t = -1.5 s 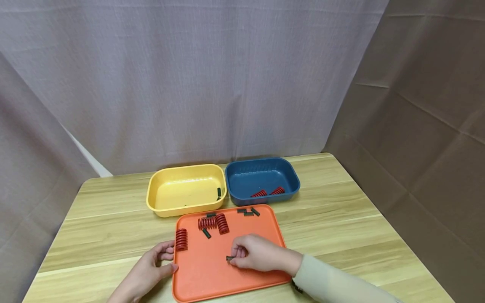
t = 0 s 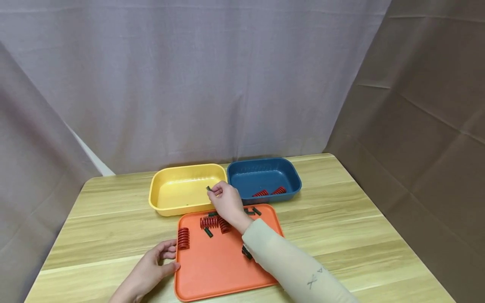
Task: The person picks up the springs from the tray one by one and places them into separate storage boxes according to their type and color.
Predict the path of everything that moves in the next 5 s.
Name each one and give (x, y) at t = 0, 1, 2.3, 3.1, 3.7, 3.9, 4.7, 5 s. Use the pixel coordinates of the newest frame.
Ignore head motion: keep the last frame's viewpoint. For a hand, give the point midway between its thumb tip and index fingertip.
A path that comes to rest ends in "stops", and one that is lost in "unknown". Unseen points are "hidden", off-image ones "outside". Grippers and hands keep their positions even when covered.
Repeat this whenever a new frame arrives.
large red spring: (224, 226) (224, 226) (224, 226) (223, 224) (223, 223) (223, 222) (230, 214) (245, 196)
right hand: (218, 192) (231, 202) (233, 219) (230, 223) (230, 223) (231, 223) (238, 214) (254, 196)

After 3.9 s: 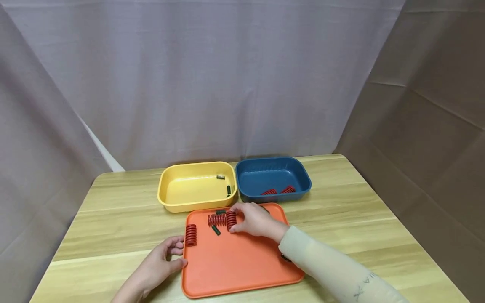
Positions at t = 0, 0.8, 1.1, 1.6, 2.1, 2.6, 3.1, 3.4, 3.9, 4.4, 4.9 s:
large red spring: (231, 221) (238, 212) (254, 194) (272, 175) (272, 179) (272, 182) (261, 172) stops
right hand: (238, 221) (247, 212) (262, 194) (279, 176) (278, 179) (278, 180) (279, 180) (277, 193) (275, 212) stops

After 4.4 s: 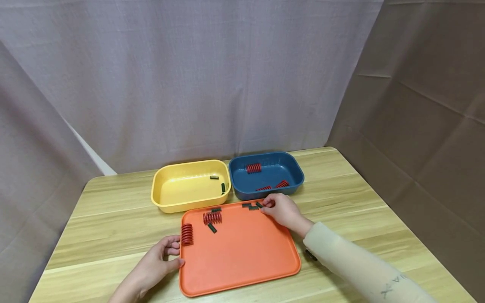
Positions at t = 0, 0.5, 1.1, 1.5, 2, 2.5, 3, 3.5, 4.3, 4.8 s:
small dark green spring: (259, 205) (260, 207) (261, 207) (256, 205) (236, 199) (218, 189) (210, 188) (209, 189) stops
right hand: (269, 207) (271, 208) (272, 208) (267, 207) (247, 202) (229, 192) (221, 190) (220, 191) (220, 196) (224, 211)

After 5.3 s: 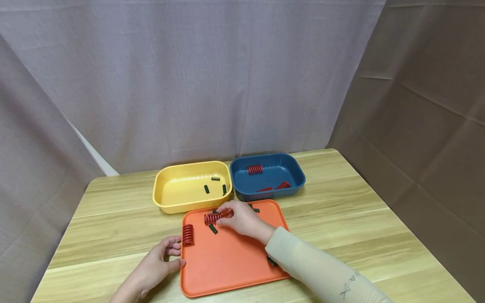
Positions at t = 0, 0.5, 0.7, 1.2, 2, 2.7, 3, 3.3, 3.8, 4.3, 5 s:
large red spring: (213, 219) (214, 218) (213, 220) (213, 221) (225, 201) (250, 178) (251, 178) (249, 179) (248, 182) (248, 191) (248, 191)
right hand: (225, 216) (225, 217) (225, 219) (224, 222) (236, 204) (260, 182) (260, 182) (259, 183) (259, 183) (260, 184) (262, 208)

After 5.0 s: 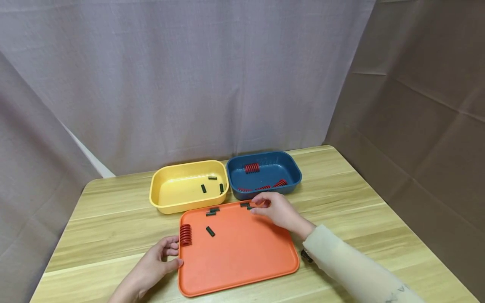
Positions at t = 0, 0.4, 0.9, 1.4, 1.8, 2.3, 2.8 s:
small dark green spring: (251, 208) (251, 208) (252, 209) (251, 210) (252, 211) (250, 212) (233, 200)
right hand: (260, 206) (261, 209) (262, 210) (262, 210) (263, 211) (260, 213) (243, 202)

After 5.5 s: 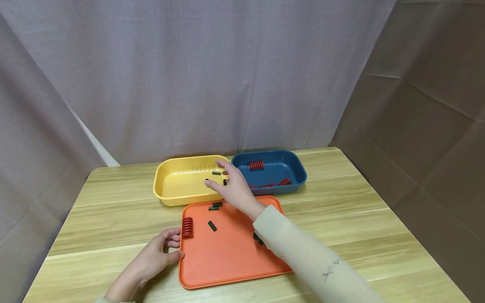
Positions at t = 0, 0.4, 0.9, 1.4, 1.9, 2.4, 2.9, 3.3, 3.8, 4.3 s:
small dark green spring: hidden hidden (248, 201) (248, 201) (248, 202) (250, 213) (250, 216) (245, 213) (227, 189) (213, 177)
right hand: (220, 171) (238, 184) (253, 205) (254, 206) (252, 208) (257, 214) (258, 217) (254, 215) (235, 191) (221, 179)

